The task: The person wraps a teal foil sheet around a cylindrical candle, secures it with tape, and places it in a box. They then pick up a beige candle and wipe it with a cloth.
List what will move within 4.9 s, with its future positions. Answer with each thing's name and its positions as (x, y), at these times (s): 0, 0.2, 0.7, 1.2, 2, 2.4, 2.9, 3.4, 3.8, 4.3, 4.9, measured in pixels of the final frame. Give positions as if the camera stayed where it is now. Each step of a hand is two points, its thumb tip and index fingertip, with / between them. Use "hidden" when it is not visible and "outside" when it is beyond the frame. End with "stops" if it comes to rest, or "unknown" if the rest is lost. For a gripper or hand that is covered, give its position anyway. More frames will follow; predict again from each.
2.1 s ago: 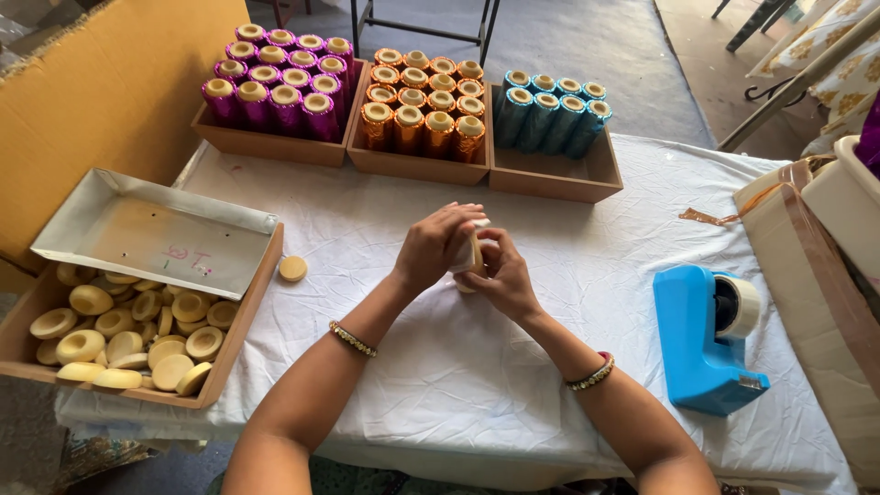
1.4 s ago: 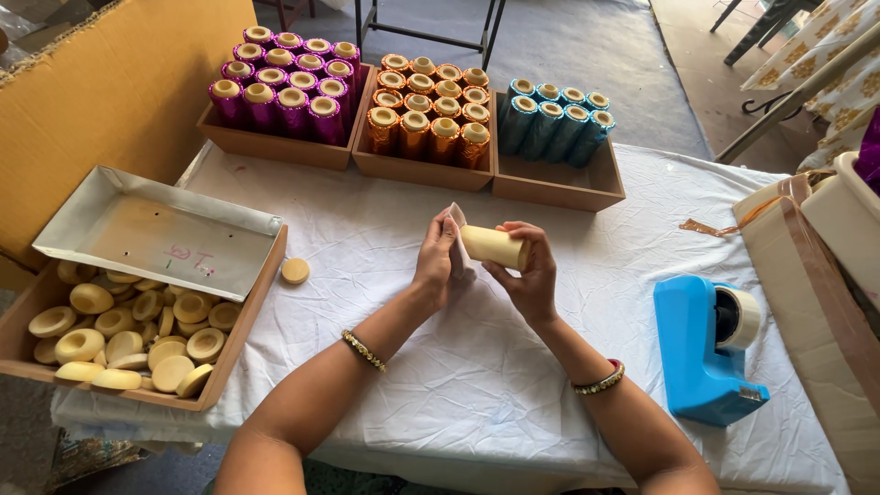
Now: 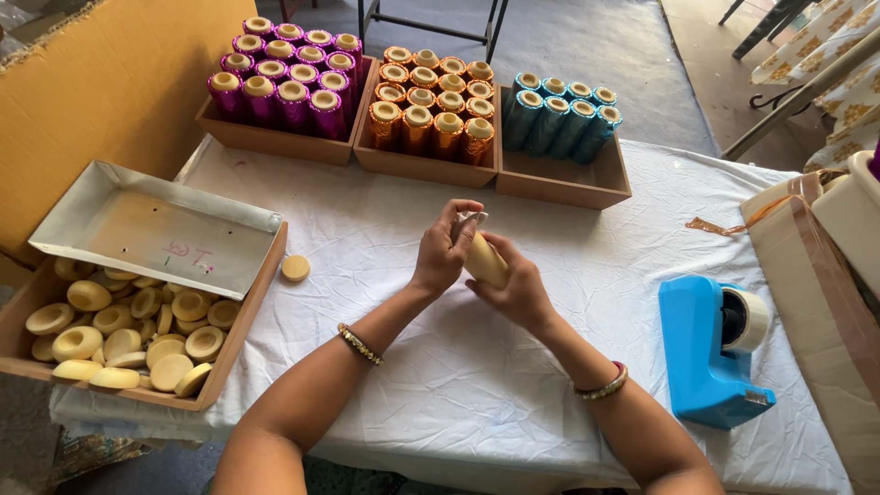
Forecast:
beige cylindrical candle: (483, 260) (481, 260) (482, 262) (477, 268) (477, 276) (484, 275) (478, 276) (513, 269) (495, 263) (528, 235) (514, 241)
small white cloth: (465, 227) (463, 226) (462, 223) (458, 226) (456, 229) (464, 227) (464, 230) (481, 239) (477, 219) (453, 229) (464, 232)
left hand: (474, 221)/(477, 209) (472, 219)/(477, 209) (468, 220)/(475, 209) (463, 220)/(469, 212) (459, 222)/(464, 217) (463, 219)/(471, 219) (461, 221)/(470, 218) (485, 256)/(494, 240) (475, 230)/(483, 217) (418, 190)/(448, 192) (443, 220)/(465, 198)
right hand: (466, 283)/(481, 234) (470, 282)/(481, 230) (464, 282)/(475, 238) (462, 293)/(471, 239) (469, 288)/(468, 250) (488, 273)/(465, 255) (471, 294)/(468, 248) (531, 271)/(487, 255) (479, 288)/(487, 232) (502, 254)/(520, 223) (500, 253)/(523, 227)

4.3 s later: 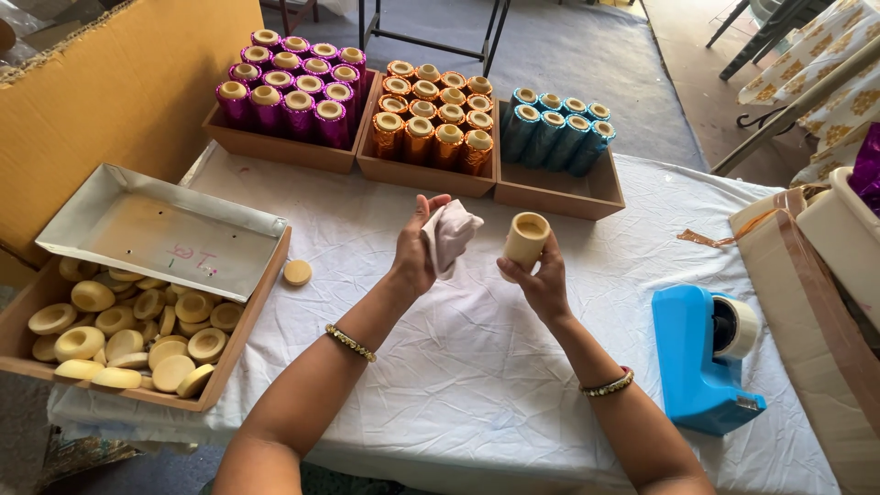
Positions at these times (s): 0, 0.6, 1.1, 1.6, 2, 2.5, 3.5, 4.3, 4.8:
small white cloth: (451, 235) (463, 239) (482, 257) (461, 234) (461, 236) (413, 234) (438, 230) (480, 232) (462, 236)
round beige cap: (297, 272) (297, 272) (297, 272) (297, 272) (297, 272) (297, 272) (478, 281) (476, 250) (475, 229)
left hand: (418, 196)/(447, 198) (441, 226)/(463, 205) (468, 247)/(489, 233) (465, 264)/(468, 203) (452, 248)/(451, 231) (462, 248)/(459, 239) (407, 201)/(433, 204) (478, 235)/(479, 226) (450, 230)/(474, 227)
right hand: (499, 260)/(518, 230) (498, 259)/(521, 234) (514, 250)/(524, 251) (499, 264)/(531, 213) (498, 274)/(505, 265) (307, 297)/(280, 279) (474, 291)/(478, 286) (472, 245)/(467, 240) (467, 243)/(472, 236)

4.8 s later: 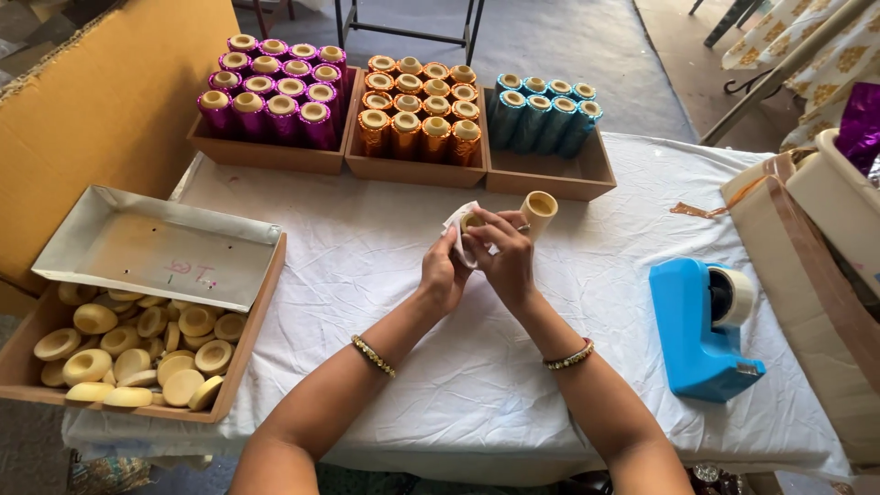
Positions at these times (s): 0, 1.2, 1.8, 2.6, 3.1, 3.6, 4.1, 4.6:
round beige cap: (473, 224) (468, 235) (478, 233) (456, 252) (477, 233) (473, 227) (457, 249) (461, 245)
right hand: (466, 238)/(471, 232) (467, 248)/(475, 243) (478, 245)/(484, 241) (455, 265)/(462, 261) (477, 244)/(484, 241) (472, 243)/(477, 239) (453, 266)/(457, 259) (454, 269)/(459, 263)

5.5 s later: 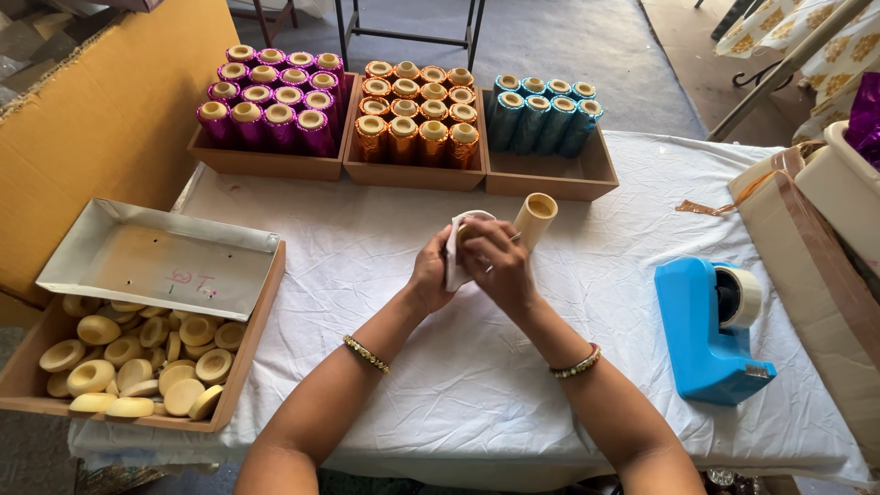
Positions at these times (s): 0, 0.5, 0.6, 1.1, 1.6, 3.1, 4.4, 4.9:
small white cloth: (459, 246) (456, 238) (457, 243) (456, 237) (454, 237) (457, 240) (464, 266) (480, 246)
left hand: (446, 227)/(476, 225) (440, 222)/(479, 222) (443, 225)/(472, 226) (436, 222)/(472, 223) (436, 221)/(469, 221) (440, 222)/(479, 224) (452, 224)/(478, 231) (442, 218)/(467, 209)
right hand: (462, 253)/(466, 249) (445, 274)/(451, 271) (453, 259)/(458, 254) (446, 276)/(451, 273) (462, 257)/(469, 257) (447, 273)/(450, 268) (462, 250)/(469, 225) (487, 235)/(496, 211)

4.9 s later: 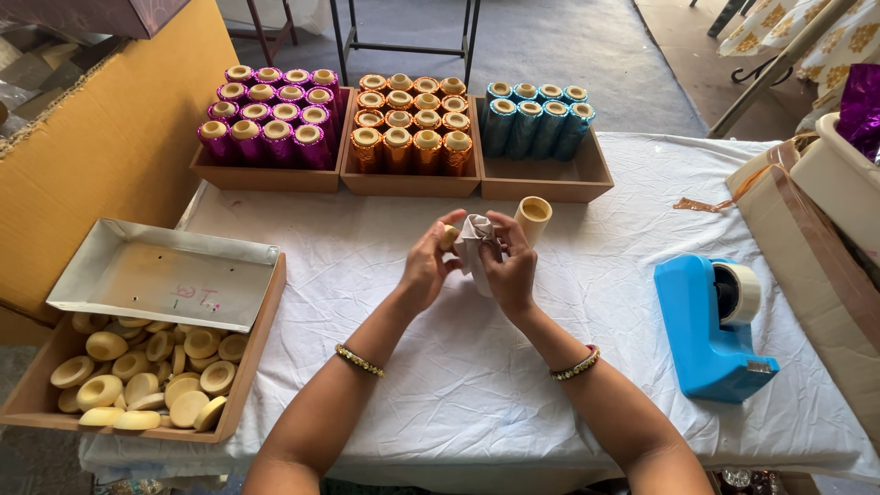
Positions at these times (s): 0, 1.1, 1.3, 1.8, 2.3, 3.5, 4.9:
small white cloth: (476, 250) (490, 279) (485, 277) (470, 278) (456, 256) (464, 258) (464, 251)
round beige cap: (448, 238) (472, 248) (465, 240) (457, 246) stops
left hand: (438, 223)/(462, 214) (477, 264)/(490, 238) (473, 251)/(479, 227) (454, 223)/(453, 233) (443, 230)/(457, 253) (456, 225)/(461, 247) (447, 224)/(464, 248)
right hand: (483, 239)/(490, 215) (480, 245)/(471, 248) (480, 243)/(471, 242) (459, 262)/(454, 257) (459, 265)/(449, 254) (466, 262)/(462, 251) (462, 261)/(459, 255)

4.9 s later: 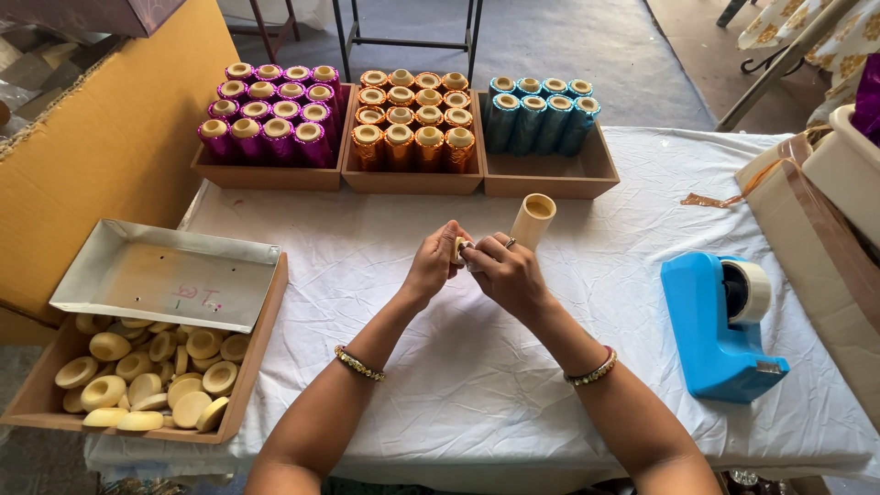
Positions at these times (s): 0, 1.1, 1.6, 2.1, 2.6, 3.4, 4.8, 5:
small white cloth: (467, 250) (491, 276) (494, 273) (496, 270) (471, 264) (496, 271) (476, 274) (486, 285)
round beige cap: (458, 250) (478, 236) (479, 235) (476, 238) (470, 239) (476, 239) hidden hidden
left hand: (451, 223)/(468, 246) (479, 241)/(490, 225) (480, 246)/(483, 223) (481, 254)/(492, 223) (460, 225)/(482, 233) (467, 230)/(481, 241) (461, 228)/(479, 255) (468, 235)/(478, 241)
right hand: (466, 260)/(463, 254) (488, 241)/(481, 240) (487, 249)/(482, 244) (489, 242)/(491, 236) (464, 266)/(466, 258) (479, 258)/(486, 244) (454, 280)/(463, 272) (472, 263)/(478, 253)

